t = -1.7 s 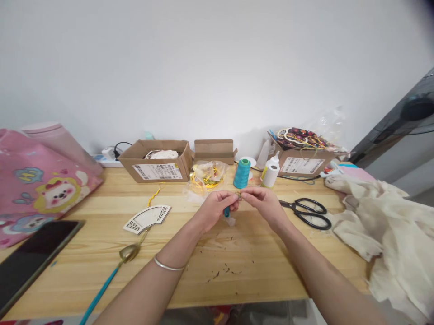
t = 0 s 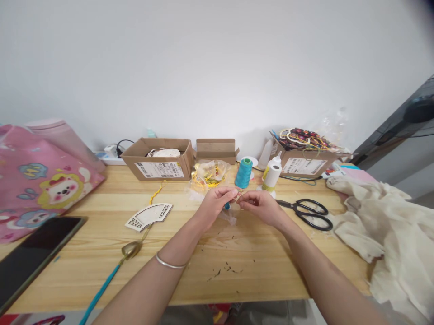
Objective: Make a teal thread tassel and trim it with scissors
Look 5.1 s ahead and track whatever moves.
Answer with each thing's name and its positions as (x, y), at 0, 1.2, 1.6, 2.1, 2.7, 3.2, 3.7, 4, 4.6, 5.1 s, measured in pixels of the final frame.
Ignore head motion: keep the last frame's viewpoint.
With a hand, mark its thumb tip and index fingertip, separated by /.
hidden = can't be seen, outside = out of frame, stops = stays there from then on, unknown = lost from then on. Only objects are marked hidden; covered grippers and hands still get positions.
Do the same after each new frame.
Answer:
teal thread tassel: (228, 206) (229, 209) (230, 208) (231, 209) (233, 204) (230, 211) (229, 210) (229, 210) (229, 210) (225, 215)
left hand: (237, 192)/(240, 197) (241, 192)/(244, 199) (243, 193)/(244, 201) (241, 193)/(243, 202) (238, 190)/(245, 201) (241, 196)/(245, 195) (240, 198)/(243, 205) (242, 199)/(247, 203) (241, 196)/(241, 206) (241, 196)/(238, 207)
right hand: (239, 203)/(236, 205) (245, 192)/(242, 190) (248, 187)/(244, 192) (242, 193)/(238, 193) (242, 193)/(240, 194) (242, 194)/(240, 196) (240, 196)/(238, 196) (241, 194)/(239, 197) (242, 196)/(241, 198) (244, 190)/(243, 202)

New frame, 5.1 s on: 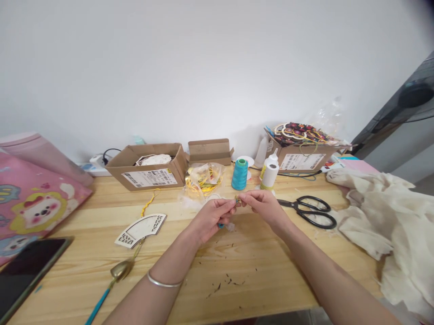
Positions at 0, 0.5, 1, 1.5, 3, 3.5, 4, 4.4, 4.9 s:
teal thread tassel: (222, 224) (221, 225) (222, 215) (223, 206) (219, 219) (215, 213) (223, 218) stops
left hand: (237, 201)/(235, 213) (237, 202)/(232, 215) (239, 201)/(240, 212) (238, 202)/(239, 210) (234, 198)/(235, 206) (223, 189)/(227, 192) (235, 199)/(239, 205) (235, 198)/(238, 206) (233, 197)/(235, 207)
right hand: (240, 195)/(241, 206) (236, 204)/(235, 200) (238, 200)/(239, 200) (238, 199)/(238, 200) (246, 194)/(241, 193) (253, 194)/(247, 195) (244, 197)/(238, 198) stops

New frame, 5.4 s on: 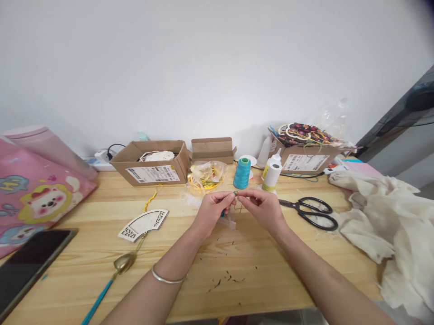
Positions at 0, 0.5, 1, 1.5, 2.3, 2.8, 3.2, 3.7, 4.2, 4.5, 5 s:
teal thread tassel: (223, 213) (223, 214) (225, 217) (225, 219) (222, 201) (225, 205) (227, 206) (226, 208) (226, 209) (225, 211) (224, 212)
left hand: (235, 195)/(236, 205) (236, 196)/(237, 206) (239, 199)/(240, 207) (241, 204)/(240, 212) (235, 197)/(236, 207) (240, 205)/(244, 211) (242, 205)/(246, 208) (242, 208)/(245, 216) (238, 206)/(241, 214) (238, 205)/(242, 210) (237, 205)/(243, 206)
right hand: (240, 197)/(236, 195) (240, 199)/(236, 198) (240, 197)/(236, 196) (240, 196)/(241, 202) (239, 200)/(235, 202) (241, 199)/(236, 201) (241, 198)/(240, 201) (240, 201)/(240, 204) (240, 201)/(245, 206) (242, 198)/(248, 205) (244, 199)/(249, 207)

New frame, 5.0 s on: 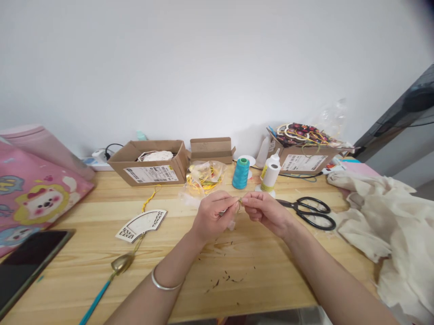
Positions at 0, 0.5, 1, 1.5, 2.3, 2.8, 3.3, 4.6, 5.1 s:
teal thread tassel: (222, 212) (220, 201) (218, 200) (218, 200) (221, 211) (220, 206) (221, 203) (220, 198) (224, 208)
thin gold cord: (239, 204) (235, 198) (237, 199) (231, 200) (238, 206) (237, 202) (236, 201) (233, 199) (239, 204)
left hand: (235, 206)/(242, 206) (233, 196)/(234, 207) (231, 194)/(230, 203) (231, 195)/(233, 202) (235, 204)/(238, 208) (235, 200)/(238, 204) (235, 199)/(239, 200) (232, 194)/(235, 196) (238, 203)/(241, 208)
right hand: (242, 199)/(248, 207) (237, 198)/(237, 202) (244, 194)/(242, 189) (236, 202)/(232, 207) (239, 202)/(236, 209) (236, 202)/(234, 209) (239, 198)/(236, 197) (234, 202)/(230, 202) (245, 198)/(243, 204)

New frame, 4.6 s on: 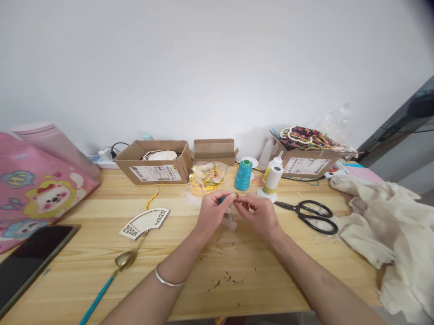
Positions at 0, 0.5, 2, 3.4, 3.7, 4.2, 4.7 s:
teal thread tassel: (223, 199) (227, 208) (222, 199) (229, 211) (228, 212) (224, 207) (222, 198)
thin gold cord: (235, 200) (241, 205) (234, 200) (246, 205) (246, 205) (242, 201) (242, 189)
left hand: (235, 195)/(237, 197) (241, 204)/(243, 209) (235, 196)/(237, 197) (244, 205)/(246, 208) (243, 205)/(246, 206) (238, 201)/(243, 201) (235, 195)/(237, 198)
right hand: (237, 203)/(233, 203) (248, 199)/(245, 206) (237, 203)/(237, 201) (249, 195)/(248, 199) (247, 195)/(247, 200) (240, 203)/(242, 209) (255, 187)/(254, 183)

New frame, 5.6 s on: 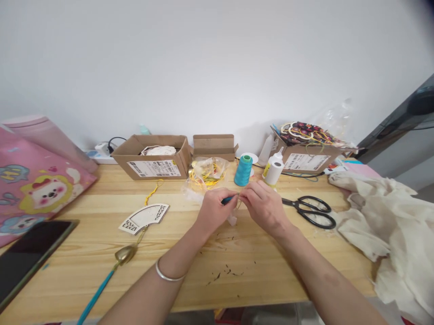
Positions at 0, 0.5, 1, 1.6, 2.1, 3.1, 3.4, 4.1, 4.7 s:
teal thread tassel: (227, 200) (225, 206) (223, 202) (222, 195) (224, 197) hidden hidden (227, 199) (228, 211)
thin gold cord: (239, 200) (244, 199) (240, 195) (240, 193) (239, 196) (244, 205) (248, 203) (243, 200) (245, 199)
right hand: (241, 195)/(242, 199) (243, 195)/(247, 200) (238, 199)/(241, 206) (247, 192)/(246, 189) (243, 194)/(240, 196) (244, 201)/(246, 205) (249, 203)/(250, 202) (241, 194)/(242, 196) (243, 194)/(242, 196)

